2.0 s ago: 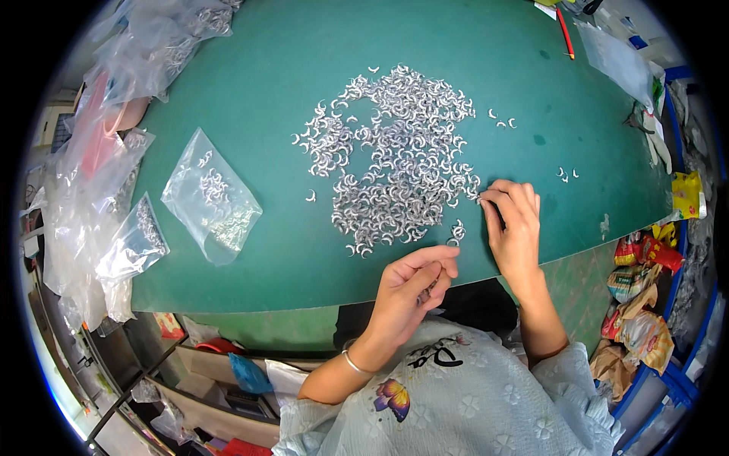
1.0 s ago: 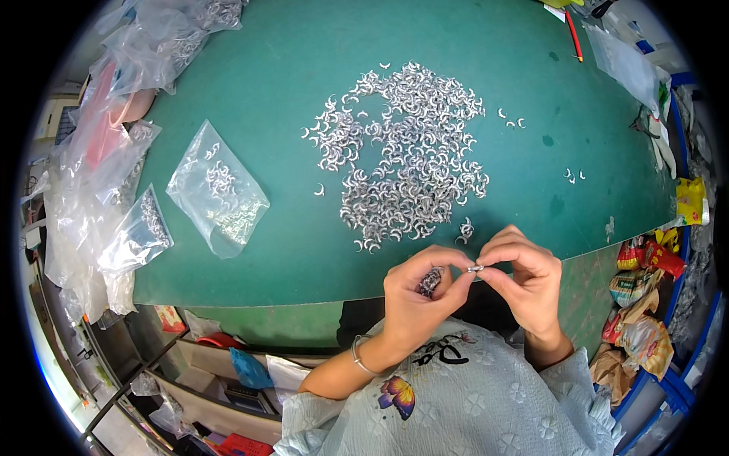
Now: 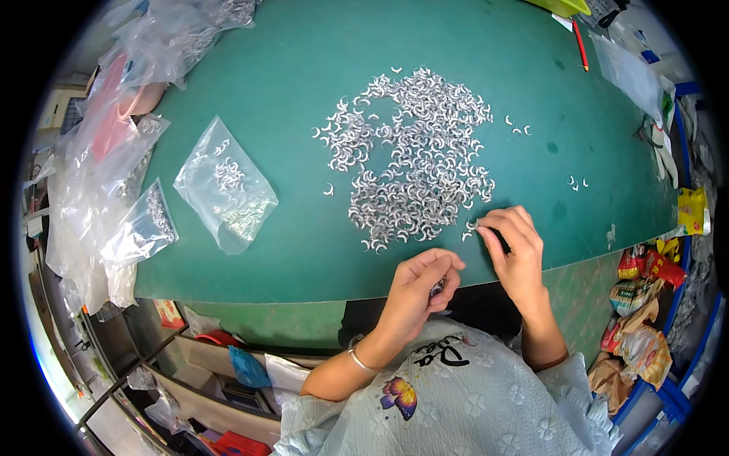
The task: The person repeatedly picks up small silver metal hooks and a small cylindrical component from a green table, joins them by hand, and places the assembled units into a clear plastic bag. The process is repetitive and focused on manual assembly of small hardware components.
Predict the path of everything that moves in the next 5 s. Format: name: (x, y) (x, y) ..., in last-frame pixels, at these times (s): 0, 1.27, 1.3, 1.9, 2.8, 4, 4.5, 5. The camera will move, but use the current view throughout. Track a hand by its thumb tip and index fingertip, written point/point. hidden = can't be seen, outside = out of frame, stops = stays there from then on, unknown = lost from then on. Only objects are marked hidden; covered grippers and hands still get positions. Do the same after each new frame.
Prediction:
handful of silver hooks: (436, 287) (439, 272) (439, 271) (429, 282) hidden hidden (424, 278) (409, 266)
silver metal hook: (474, 226) (472, 252) (472, 251) (470, 260) hidden hidden hidden hidden
left hand: (446, 260)/(459, 267) (472, 264)/(474, 250) (471, 263)/(474, 251) (462, 267)/(461, 259) (413, 257)/(413, 256) (432, 264)/(450, 262) (443, 278)/(459, 269) (432, 260)/(443, 252)
right hand: (483, 231)/(486, 222) (480, 249)/(471, 245) (478, 249)/(471, 246) (474, 260)/(474, 255) (433, 186)/(425, 160) (572, 185)/(573, 181) (465, 188)/(461, 150) (408, 174)/(398, 146)

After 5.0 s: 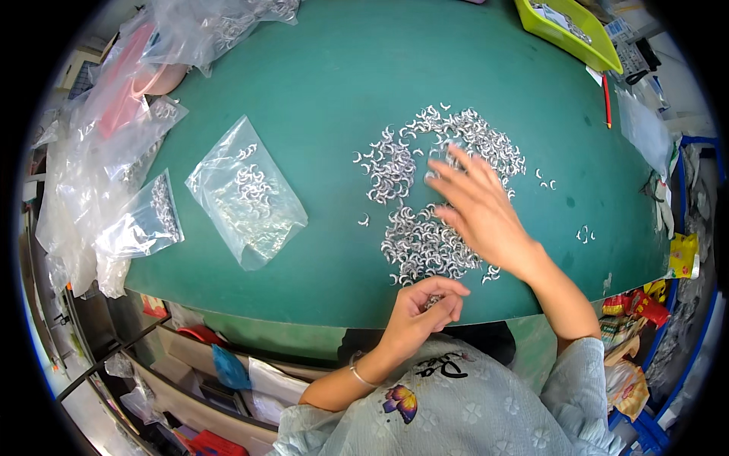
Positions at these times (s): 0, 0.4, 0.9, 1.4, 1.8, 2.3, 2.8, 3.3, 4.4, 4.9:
handful of silver hooks: (432, 302) (432, 300) (432, 300) (431, 299) (438, 304) (443, 309) (442, 312) (442, 311) (448, 310) (449, 312)
left hand: (454, 299)/(465, 292) (455, 296)/(466, 291) (456, 298)/(468, 292) (455, 298)/(465, 293) (461, 302)/(471, 297) (462, 308)/(471, 302) stops
right hand: (441, 214)/(435, 185) (458, 226)/(459, 176) (466, 155)/(470, 149) (483, 148)/(488, 142) (577, 226)/(579, 217) (584, 240)/(589, 233) (579, 243)/(585, 239) (577, 245)/(583, 239) (577, 241)/(583, 231) (561, 274)/(568, 270)

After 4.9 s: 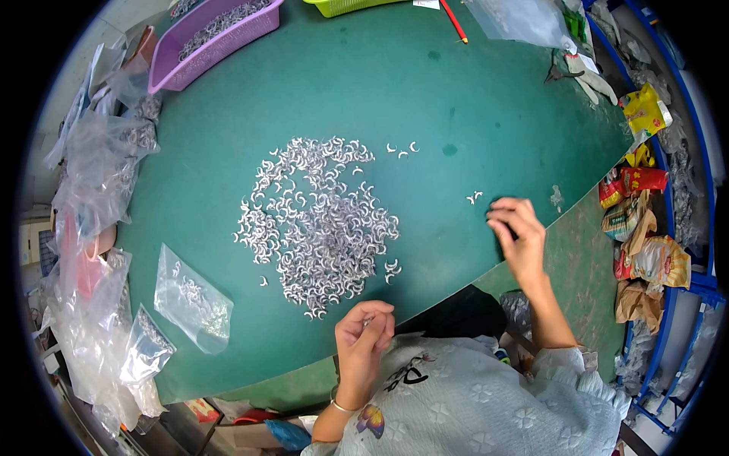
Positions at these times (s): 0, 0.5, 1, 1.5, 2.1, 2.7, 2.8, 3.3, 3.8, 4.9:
pile of silver hooks: (319, 225) (319, 225) (319, 225) (319, 225) (312, 224) (292, 218) stops
handful of silver hooks: (368, 323) hidden hidden hidden (372, 329) (344, 346) (340, 348) (337, 341) (335, 333) (371, 336)
small cluster of silver hooks: hidden (441, 242) (493, 214) (514, 183) (536, 147) stops
left hand: (382, 316)/(390, 309) (386, 322)/(394, 313) (385, 321)/(393, 312) (391, 316)/(400, 308) (388, 312)/(398, 301) (357, 329)/(365, 319) (353, 331)/(360, 319) (307, 297)/(307, 281) (342, 312)/(351, 298) (385, 323)/(399, 310)
right hand: (492, 221)/(494, 214) (459, 247)/(458, 225) (497, 218)/(500, 208) (496, 148)/(497, 133) (383, 287)/(365, 240) (295, 251)/(285, 238) (303, 229)/(292, 217) (378, 253)/(357, 243) (376, 305)/(351, 282) (391, 261)/(387, 253)

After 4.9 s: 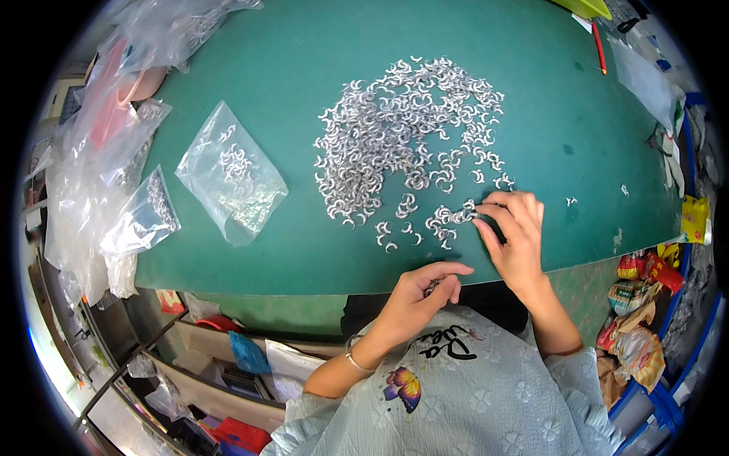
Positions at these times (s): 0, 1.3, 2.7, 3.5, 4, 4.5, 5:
handful of silver hooks: (432, 287) (429, 285) (432, 299) (433, 308) (432, 291) (430, 290) (436, 280)
silver metal hook: (473, 213) (475, 276) (483, 293) (448, 299) hidden hidden hidden
left hand: (454, 279)/(470, 271) (462, 282)/(469, 265) (471, 297)/(476, 285) (444, 285)/(441, 290) (437, 258)/(443, 290) (437, 255)/(444, 286) unknown
right hand: (482, 220)/(486, 210) (482, 266)/(473, 266) (480, 297)/(485, 285) (511, 223)/(516, 216) (503, 230)/(512, 218) (508, 223)/(514, 217) (499, 222)/(504, 209)

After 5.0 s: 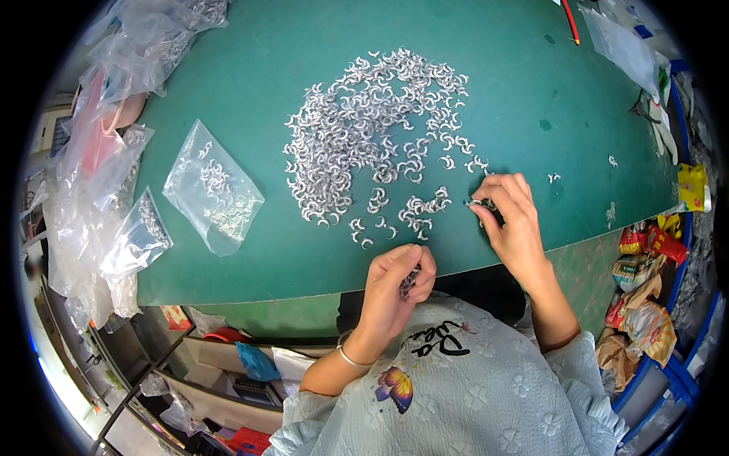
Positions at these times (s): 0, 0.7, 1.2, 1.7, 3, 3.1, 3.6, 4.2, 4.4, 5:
handful of silver hooks: (413, 272) (421, 258) (422, 268) (419, 277) (430, 275) (428, 274) (421, 271) (216, 188) (212, 182) (212, 182)
silver metal hook: (472, 203) (484, 220) (475, 269) (476, 268) hidden hidden hidden hidden hidden hidden
silver metal hook: hidden hidden hidden hidden (490, 204) (492, 204) (491, 205) (482, 229) (477, 239) (461, 273)
right hand: (478, 208)/(481, 193) (484, 224)/(483, 210) (482, 258)/(464, 249) (475, 273)/(478, 261) (491, 218)/(499, 206) (496, 214)/(504, 205) (497, 212)/(500, 204) (511, 205)/(511, 198) (509, 208)/(507, 202) (467, 272)/(466, 259)

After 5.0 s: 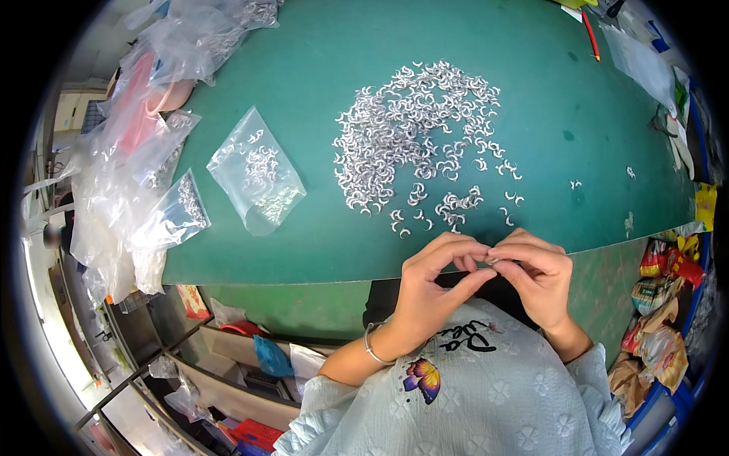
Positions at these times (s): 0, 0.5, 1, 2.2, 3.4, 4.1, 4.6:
silver metal hook: hidden hidden (520, 201) (498, 246) hidden hidden hidden
silver metal hook: hidden hidden hidden hidden (506, 217) (503, 252) (487, 244)
left hand: (485, 271)/(483, 248) (486, 274)/(490, 260) (477, 259)/(477, 261) (494, 250)/(496, 239) (481, 242)/(486, 226) (493, 259)/(494, 248) (478, 243)/(485, 243)
right hand: (496, 262)/(495, 248) (500, 268)/(503, 255) (526, 213)/(531, 206) (500, 254)/(507, 241) (511, 219)/(510, 214) (504, 254)/(503, 246) (523, 229)/(523, 219)

